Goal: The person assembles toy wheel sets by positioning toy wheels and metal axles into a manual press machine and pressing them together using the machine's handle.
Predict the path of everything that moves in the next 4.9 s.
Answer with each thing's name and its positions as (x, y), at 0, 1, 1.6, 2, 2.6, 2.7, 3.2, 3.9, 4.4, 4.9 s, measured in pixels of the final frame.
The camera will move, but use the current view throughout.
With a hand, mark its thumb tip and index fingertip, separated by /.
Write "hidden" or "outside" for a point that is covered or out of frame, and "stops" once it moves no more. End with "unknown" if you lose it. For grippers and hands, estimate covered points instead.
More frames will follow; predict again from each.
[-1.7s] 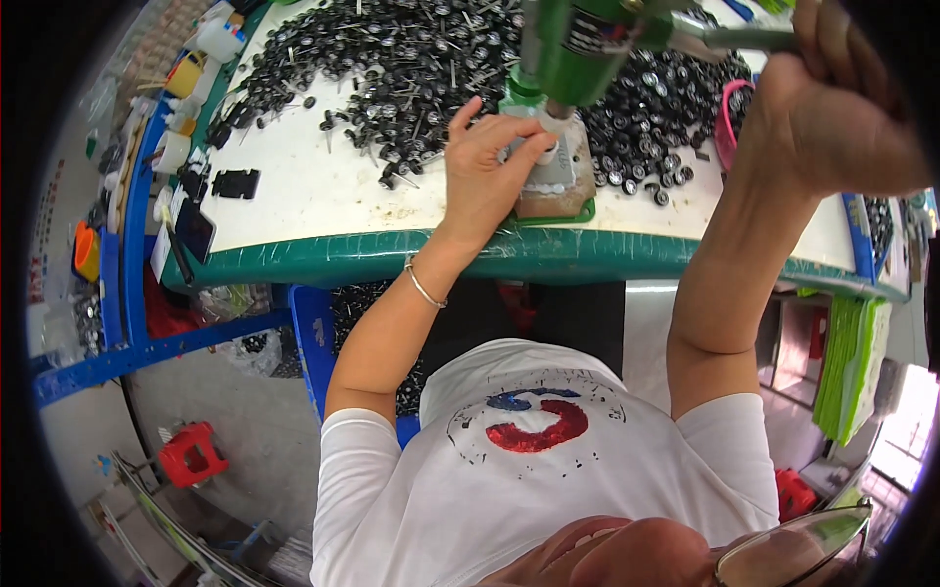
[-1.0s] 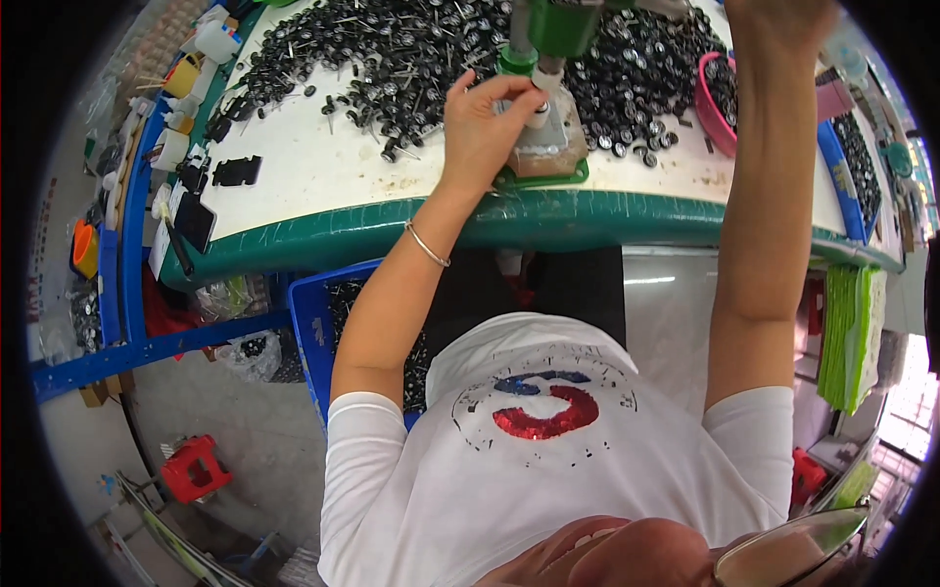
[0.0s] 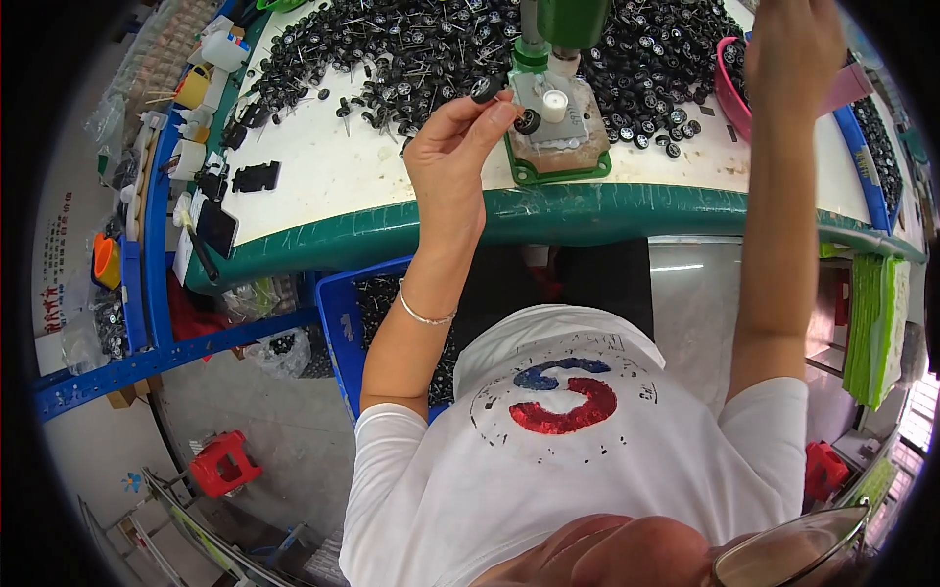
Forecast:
black toy wheel with metal axle: (486, 92) (446, 114) (505, 135) (509, 140) (512, 148) (515, 151) (529, 140) (502, 126) (501, 132) (512, 117)
black toy wheel with silver hub: (526, 122) (578, 152) (586, 165) (563, 172) (553, 169) (554, 169) (546, 156) (549, 144) (554, 145) (553, 95)
left hand: (500, 114)/(495, 101) (493, 118)/(473, 96) (533, 140)/(518, 107) (532, 148)/(524, 112) (538, 159)/(527, 121) (534, 161)/(526, 123) (543, 147)/(536, 118) (525, 134)/(510, 105) (525, 141)/(506, 103) (526, 128)/(512, 98)

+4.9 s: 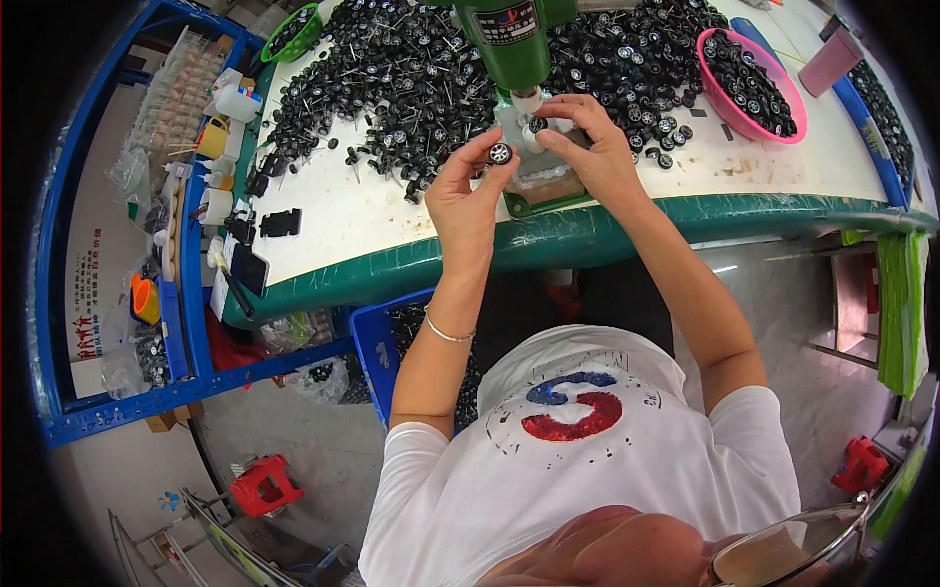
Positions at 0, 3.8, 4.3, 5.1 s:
black toy wheel with metal axle: (499, 153) (523, 121) (529, 128) (517, 112)
left hand: (514, 162)/(497, 134) (538, 124)/(512, 91) (541, 126)/(519, 85) (519, 118)/(519, 107)

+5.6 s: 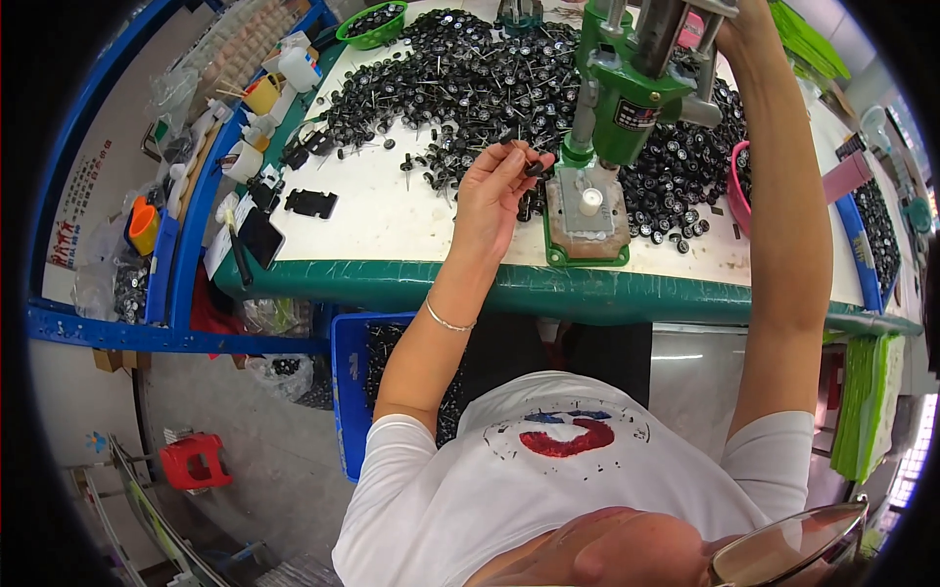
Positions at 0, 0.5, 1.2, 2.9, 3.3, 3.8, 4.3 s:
metal press handle with red knob: (708, 59) (686, 17) stops
black toy wheel with metal axle: (517, 151) (491, 144) (551, 184) (708, 62) (699, 55) (692, 51) (684, 47)
black toy wheel with silver hub: (533, 169) (520, 168) (584, 203) hidden hidden hidden hidden
left hand: (516, 154)/(521, 148) (501, 163)/(499, 152) (572, 207)/(566, 190) (483, 241)/(483, 234) stops
right hand: outside (776, 106)/(761, 89) (591, 211)/(581, 190) (715, 67)/(709, 61) (709, 56)/(709, 55) (706, 51)/(704, 51) (696, 42)/(690, 39)

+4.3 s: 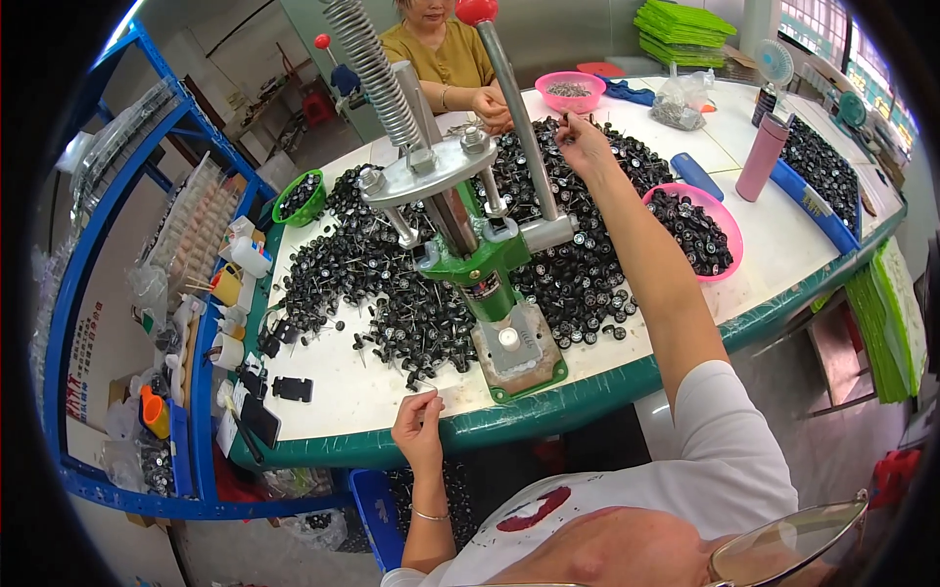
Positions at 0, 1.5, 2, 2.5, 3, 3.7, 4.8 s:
black toy wheel with metal axle: (562, 123) (549, 127) (555, 161) (576, 203) (584, 224) (560, 384) (571, 332)
black toy wheel with silver hub: hidden hidden hidden hidden hidden (536, 397) (463, 374)
left hand: (437, 400)/(435, 394) (438, 401)/(436, 395) (438, 399)/(437, 393) (441, 398)/(439, 392) (440, 401)/(438, 395) (547, 409)/(543, 388) (472, 383)/(461, 361)
right hand: (571, 111)/(564, 111) (549, 117)/(546, 123) (562, 160)/(555, 130) (581, 208)/(573, 180) (591, 250)/(589, 214) (549, 395)/(545, 380) (547, 330)/(535, 315)

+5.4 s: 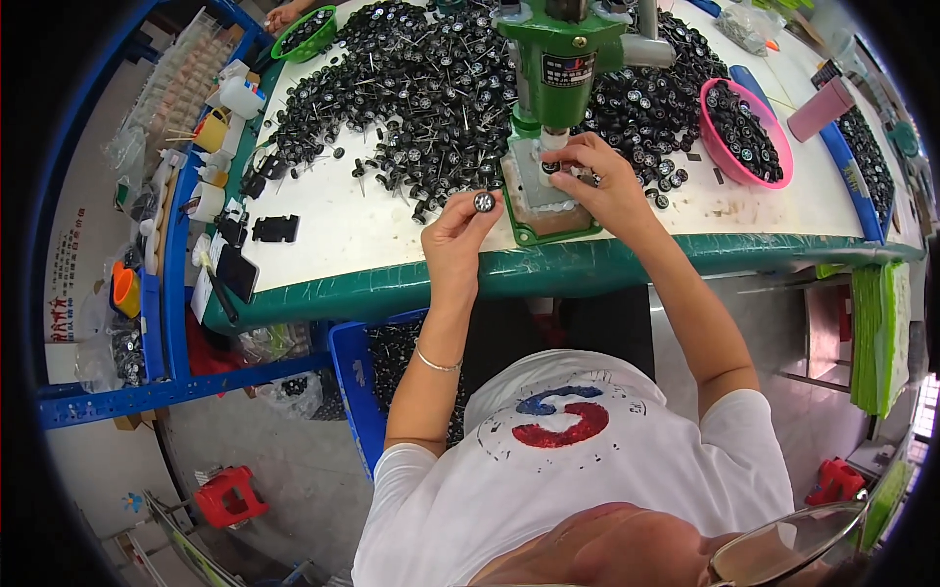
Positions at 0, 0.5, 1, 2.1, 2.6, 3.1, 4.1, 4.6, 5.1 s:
black toy wheel with metal axle: (590, 178) (595, 181) hidden (495, 278) (506, 276) stops
black toy wheel with silver hub: (483, 201) (493, 189) (495, 184) hidden hidden hidden hidden hidden hidden
dark-framed eyeglasses: hidden hidden hidden (180, 219) (180, 219) (190, 207) (162, 227) (179, 232) (218, 209)
left hand: (495, 209)/(496, 198) (506, 201)/(506, 189) (506, 200)/(502, 198) (146, 294)/(140, 292) (212, 249)/(201, 240) (201, 205)/(186, 216) (165, 221)/(163, 222) (180, 229)/(178, 229) (196, 201)/(202, 203)
right hand: (558, 177)/(549, 158) (562, 181)/(550, 162) (568, 174)/(563, 156) (487, 266)/(478, 264) (501, 262)/(491, 261) (508, 271)/(498, 267) stops

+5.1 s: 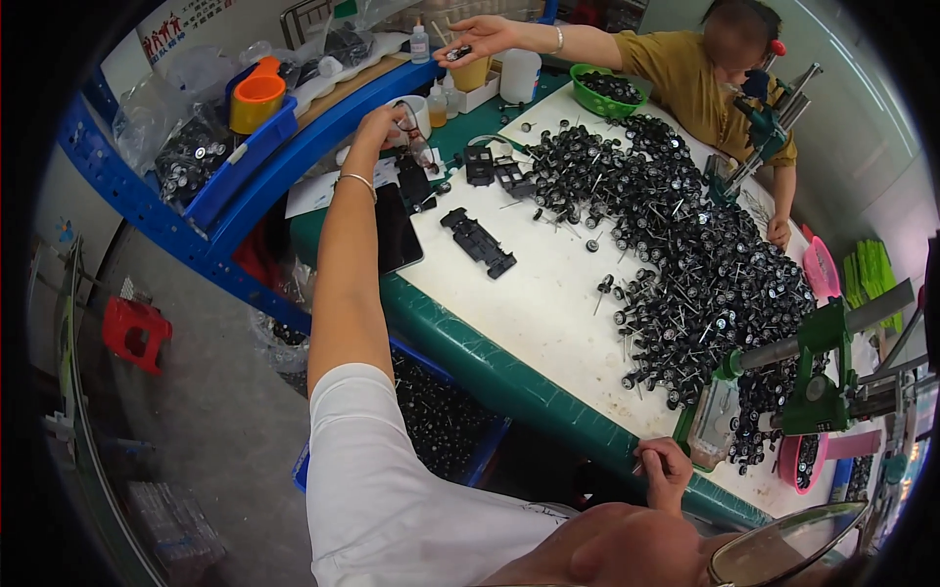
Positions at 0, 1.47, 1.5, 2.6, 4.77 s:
black toy wheel with metal axle: (643, 461) (643, 463) (642, 464) (640, 464) (736, 408)
dark-framed eyeglasses: (416, 138) (424, 136) (421, 135) (403, 109) hidden
left hand: (403, 105)/(402, 112) (406, 105)/(408, 117) (404, 104)/(407, 116) (369, 96)/(359, 104) (737, 414)/(740, 407)

